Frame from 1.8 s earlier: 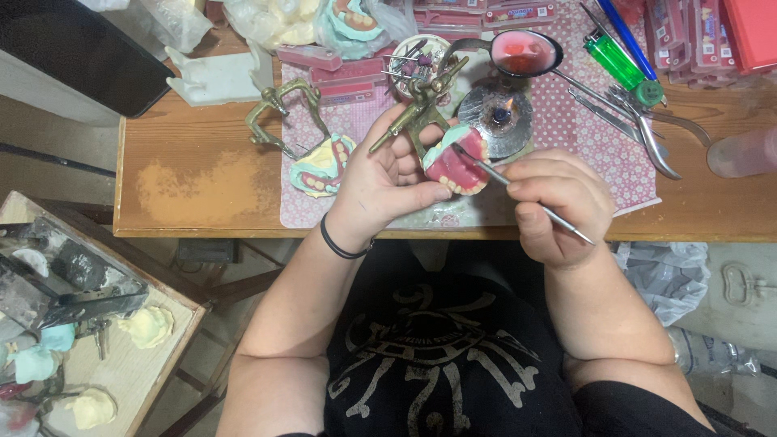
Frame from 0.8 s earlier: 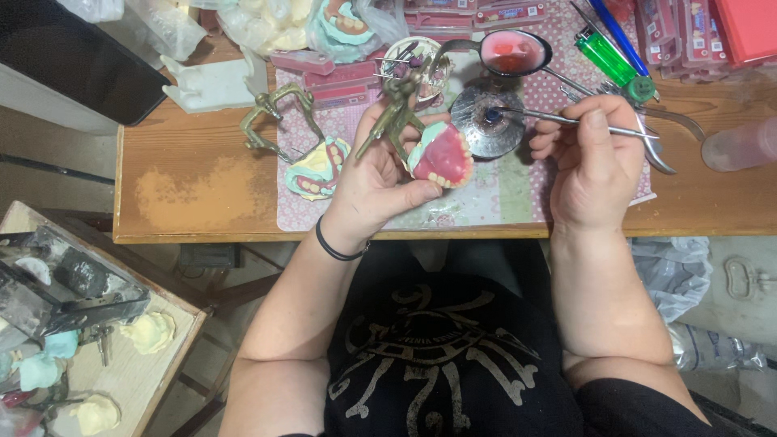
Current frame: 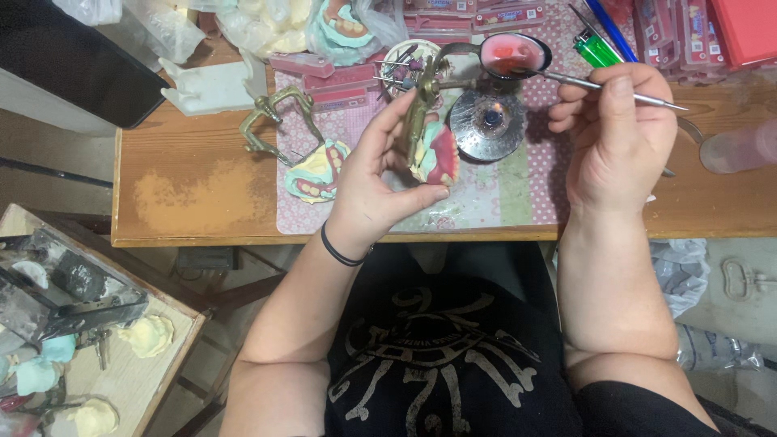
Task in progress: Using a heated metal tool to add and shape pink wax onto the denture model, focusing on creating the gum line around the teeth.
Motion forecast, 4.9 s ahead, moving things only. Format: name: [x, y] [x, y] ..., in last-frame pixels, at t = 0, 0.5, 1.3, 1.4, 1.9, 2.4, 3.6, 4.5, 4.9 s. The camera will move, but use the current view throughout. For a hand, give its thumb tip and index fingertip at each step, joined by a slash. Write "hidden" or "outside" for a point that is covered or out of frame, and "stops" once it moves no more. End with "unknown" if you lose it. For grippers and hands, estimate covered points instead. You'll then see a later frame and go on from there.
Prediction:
upper pink wax denture on brass articulator half: [432, 146] [432, 145] [433, 143] [434, 144] [439, 154] [440, 154] [430, 151] [425, 160] [427, 159]
slim metal wax tool: [600, 87] [583, 131] [539, 174] [535, 179] [529, 167] [529, 169] [573, 121] [602, 91] [580, 128]
left hand: [450, 192]/[409, 95] [450, 188]/[417, 95] [450, 190]/[418, 96] [450, 190]/[419, 96] [448, 201]/[411, 108] [447, 203]/[412, 110] [449, 195]/[407, 117] [444, 196]/[418, 143] [444, 196]/[418, 133]
right hand: [623, 74]/[604, 80] [598, 114]/[576, 121] [537, 171]/[522, 165] [534, 176]/[520, 169] [542, 165]/[526, 160] [539, 169]/[524, 162] [588, 111]/[571, 115] [612, 78]/[597, 80] [597, 120]/[579, 119]

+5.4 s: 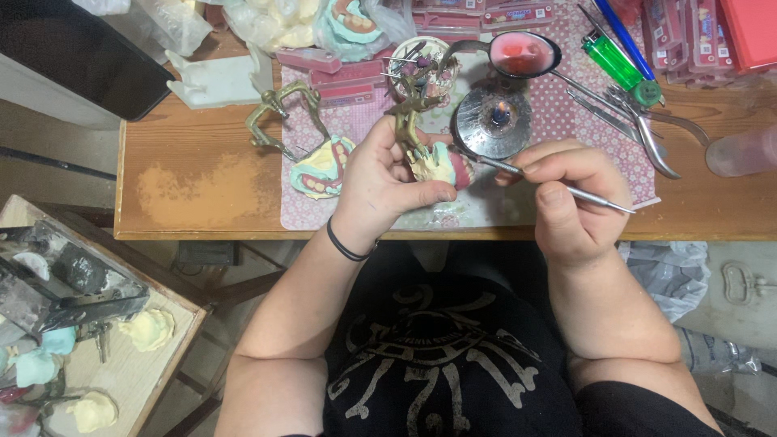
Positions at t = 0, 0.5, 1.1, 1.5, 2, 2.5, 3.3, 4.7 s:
upper pink wax denture on brass articulator half: [435, 158] [434, 156] [433, 155] [437, 158] [435, 159] [435, 157] [432, 156] [376, 218]
slim metal wax tool: [546, 182] [539, 207] [518, 218] [519, 197] [519, 209] [519, 214] [618, 113] [572, 144]
left hand: [453, 194]/[429, 124] [453, 189]/[425, 136] [451, 187]/[423, 133] [448, 188]/[425, 137] [438, 186]/[424, 139] [438, 182]/[422, 136] [433, 176]/[429, 126] [339, 196]/[424, 192]
right hand: [546, 186]/[533, 173] [535, 216]/[525, 203] [501, 231]/[494, 212] [512, 221]/[497, 190] [514, 227]/[497, 207] [515, 233]/[500, 219] [624, 112]/[627, 105] [434, 173]/[420, 149]

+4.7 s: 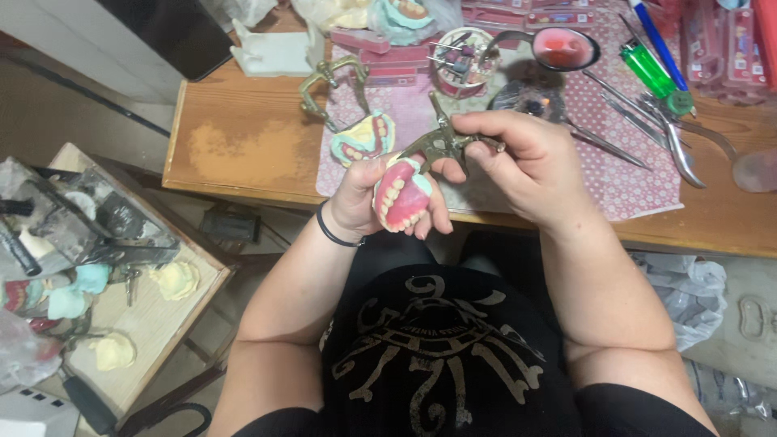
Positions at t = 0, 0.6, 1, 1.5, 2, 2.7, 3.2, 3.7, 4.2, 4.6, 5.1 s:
upper pink wax denture on brass articulator half: [408, 186] [283, 127] [199, 140] [188, 153] [272, 109] [315, 91] [289, 99] [325, 110] [317, 110] [326, 105] [342, 106]
lower teal and yellow dental cast on brass articulator half: [361, 137] [361, 137] [361, 137] [347, 154] [384, 193] [393, 187] [371, 175] [349, 146] [343, 148] [345, 145] [356, 145]
left hand: [377, 162]/[454, 170] [315, 150]/[313, 112] [238, 159]/[222, 121] [227, 162]/[193, 116] [302, 119]/[304, 89] [356, 104]/[347, 75] [315, 101]/[310, 70] [327, 97]/[330, 66] [292, 119]/[305, 42] [351, 196]/[308, 56] [384, 161]/[318, 62]
right hand: [468, 147]/[458, 123] [363, 176]/[359, 144] [377, 103]/[374, 60] [364, 112]/[366, 118] [381, 97]/[363, 134] [408, 88]/[369, 111] [390, 121]/[350, 112] [371, 146]/[353, 108] [375, 129]/[354, 107] [380, 127]/[345, 115] [389, 121]/[348, 111]

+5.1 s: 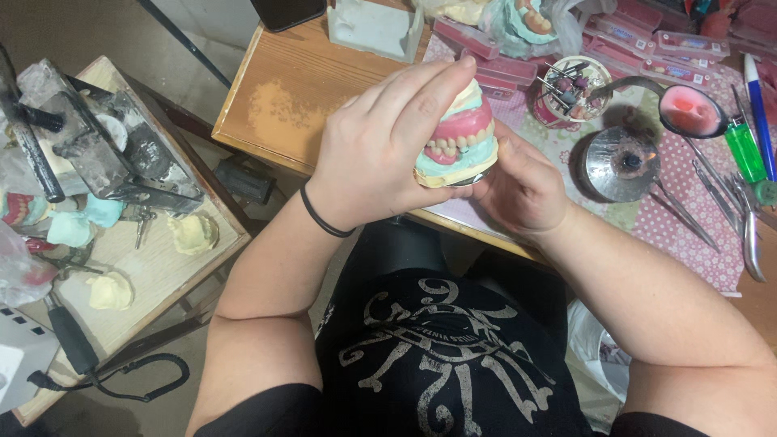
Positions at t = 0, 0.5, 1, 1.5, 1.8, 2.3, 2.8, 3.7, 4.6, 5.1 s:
upper pink wax denture on brass articulator half: [459, 118] [459, 119] [458, 116] [458, 113] [457, 111] [459, 109] [457, 106] [386, 51] stops
lower teal and yellow dental cast on brass articulator half: [458, 163] [455, 164] [455, 160] [463, 156] [465, 154] [466, 150] [467, 148] [436, 140] [448, 134] [436, 144]
left hand: [490, 191]/[466, 70] [488, 197]/[471, 75] [456, 188]/[477, 61] [449, 149]/[481, 68] [452, 146]/[482, 71] [448, 146]/[483, 71] [450, 143]/[479, 68] [366, 70]/[382, 11] [444, 161]/[442, 163] [340, 116]/[335, 112]
right hand: [501, 146]/[450, 120] [496, 147]/[445, 118] [482, 170]/[451, 115] [482, 164]/[454, 117] [482, 162]/[458, 116] [482, 158]/[463, 116] [481, 157]/[459, 117] [444, 174]/[456, 97] [440, 170]/[454, 103] [444, 172]/[447, 116]

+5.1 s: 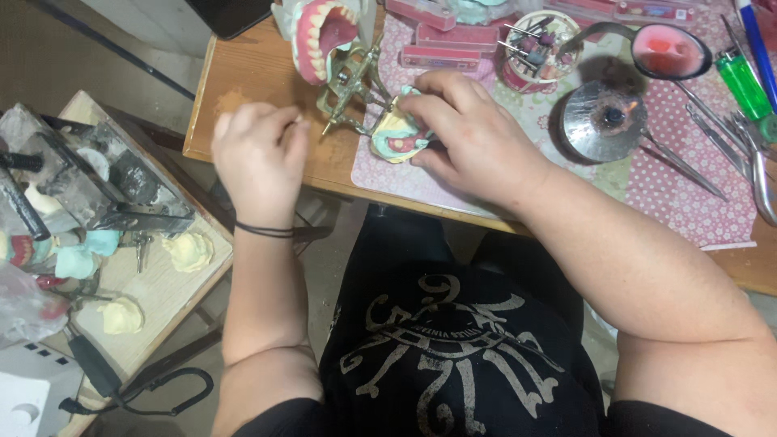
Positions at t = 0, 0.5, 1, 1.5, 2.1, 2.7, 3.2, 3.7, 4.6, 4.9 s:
lower teal and yellow dental cast on brass articulator half: [399, 130] [399, 124] [400, 114] [402, 114] [403, 112] [407, 109] [410, 113] [422, 117] [404, 120] [404, 120]
small wire clasp: hidden hidden hidden hidden [411, 146] [408, 144] [427, 129] [547, 185] [585, 160] [580, 156]
left hand: [299, 116]/[295, 112] [394, 157]/[380, 146] [409, 148]/[397, 141] [406, 149]/[396, 141] [407, 150]/[395, 145] [406, 150]/[396, 143] [409, 150]/[394, 142] [433, 148]/[416, 127] [590, 157]/[590, 156] [573, 150]/[566, 151]
right hand: [414, 157]/[405, 98] [416, 147]/[416, 128] [416, 138]/[425, 133] [412, 135]/[416, 133] [416, 134]/[417, 136] [415, 144]/[415, 134] [430, 119]/[437, 137] [561, 195]/[559, 183] [655, 169]/[655, 171] [762, 185]/outside

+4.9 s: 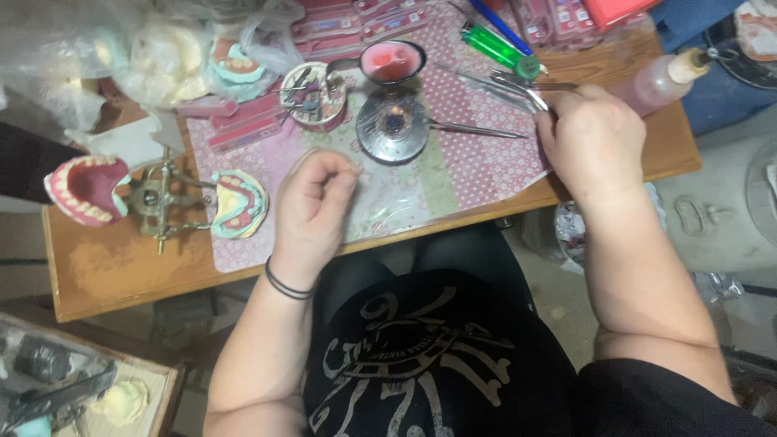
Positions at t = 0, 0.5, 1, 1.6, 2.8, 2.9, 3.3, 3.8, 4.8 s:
steel pliers: [538, 97] [570, 124] [387, 219] [378, 222] [376, 211] [376, 209] [377, 203] [481, 130] [479, 112]
small wire clasp: [362, 171] [364, 189] [349, 218] [340, 208] [345, 199] [345, 197] [349, 194] [354, 181] [346, 186]
left hand: [351, 171]/[352, 172] [352, 193]/[357, 198] [343, 214]/[346, 217] [333, 217]/[337, 224] [340, 212]/[343, 219] [341, 211]/[344, 217] [348, 208]/[350, 212] [348, 191]/[353, 190] [343, 196]/[349, 185]
right hand: [539, 113]/[551, 106] [558, 144]/[537, 166] [408, 249]/[367, 234] [408, 233]/[380, 241] [406, 201]/[398, 223] [405, 199]/[405, 219] [412, 195]/[414, 212] [479, 152]/[465, 137] [348, 187]/[349, 182]

